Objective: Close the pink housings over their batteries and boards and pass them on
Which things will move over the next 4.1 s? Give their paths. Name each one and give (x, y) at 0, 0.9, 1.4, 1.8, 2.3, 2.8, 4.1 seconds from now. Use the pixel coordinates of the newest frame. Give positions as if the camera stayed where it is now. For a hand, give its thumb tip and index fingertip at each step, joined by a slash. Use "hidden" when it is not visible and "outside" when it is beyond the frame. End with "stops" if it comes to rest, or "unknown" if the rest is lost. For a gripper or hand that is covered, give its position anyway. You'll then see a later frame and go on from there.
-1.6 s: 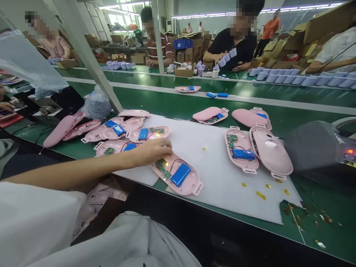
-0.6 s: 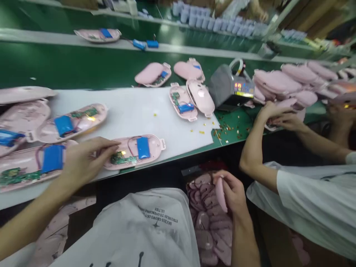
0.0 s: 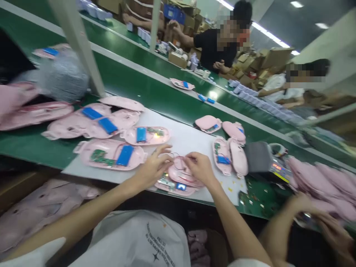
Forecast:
pink housing lid: (185, 171) (185, 169) (179, 177) (170, 165) (165, 160) (180, 159) (168, 157)
left hand: (168, 161)/(170, 165) (169, 167)/(168, 169) (168, 167)/(168, 171) (163, 162)/(165, 164) (160, 156)/(161, 147) (174, 156)/(173, 152) (165, 158)/(172, 153)
right hand: (181, 157)/(181, 161) (182, 160)/(181, 155) (176, 166)/(179, 164) (175, 154)/(173, 158) (165, 153)/(164, 146) (193, 160)/(193, 152) (172, 154)/(173, 158)

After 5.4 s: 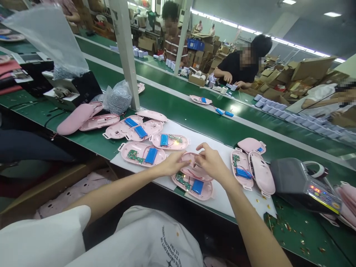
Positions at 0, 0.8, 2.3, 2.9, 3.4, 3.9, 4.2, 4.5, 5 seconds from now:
pink housing base with battery and board: (192, 186) (215, 139) (211, 126) stops
pink housing lid: (196, 167) (216, 132) (211, 124) stops
pink housing base with battery and board: (169, 141) (169, 141) (201, 165) (192, 167) (187, 167) stops
pink housing lid: hidden hidden (240, 224) (213, 176) (197, 152) (196, 156) (196, 152) (192, 157) (193, 158)
left hand: (191, 163)/(191, 162) (213, 145)/(209, 137) (192, 166)/(194, 171) (188, 157)/(188, 160) (190, 152)/(191, 153) (189, 152)/(189, 155) (187, 162)/(190, 164) (185, 151)/(186, 152) (183, 154)/(182, 146)

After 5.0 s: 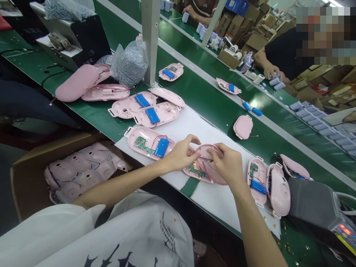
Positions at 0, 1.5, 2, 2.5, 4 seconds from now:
pink housing lid: (211, 162) hidden hidden (208, 163) (203, 155)
right hand: (209, 149)/(209, 151) (352, 247)/(328, 239) (338, 238)/(329, 240) (329, 237)/(327, 245) (204, 149)/(207, 151)

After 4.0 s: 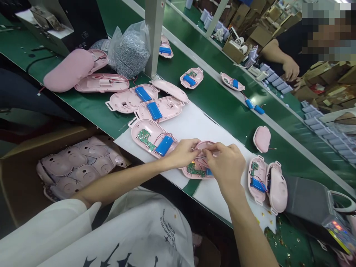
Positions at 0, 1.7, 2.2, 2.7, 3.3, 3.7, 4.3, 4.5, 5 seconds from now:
pink housing lid: (207, 154) (253, 130) stops
pink housing base with battery and board: (192, 78) (209, 87) (218, 167) (222, 171) (214, 179) stops
left hand: (201, 152)/(204, 152) (228, 80)/(223, 78) (212, 154)/(213, 152) (210, 161)/(213, 163) (224, 163)/(224, 166) (221, 172)/(221, 173) (217, 162)/(214, 152) (216, 158)/(216, 150) (223, 162)/(216, 154)

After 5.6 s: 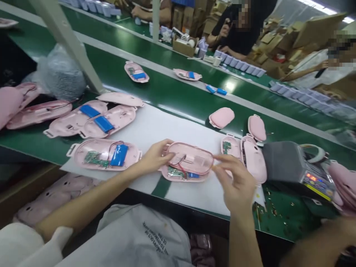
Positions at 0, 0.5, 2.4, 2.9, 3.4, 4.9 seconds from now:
pink housing lid: (190, 158) (179, 154) (217, 108) stops
pink housing base with battery and board: (136, 72) (136, 72) hidden (180, 163) (180, 158) (149, 160)
pink housing lid: hidden hidden hidden hidden (246, 249) (190, 146)
right hand: (217, 168)/(215, 171) (175, 152)/(177, 156) unknown

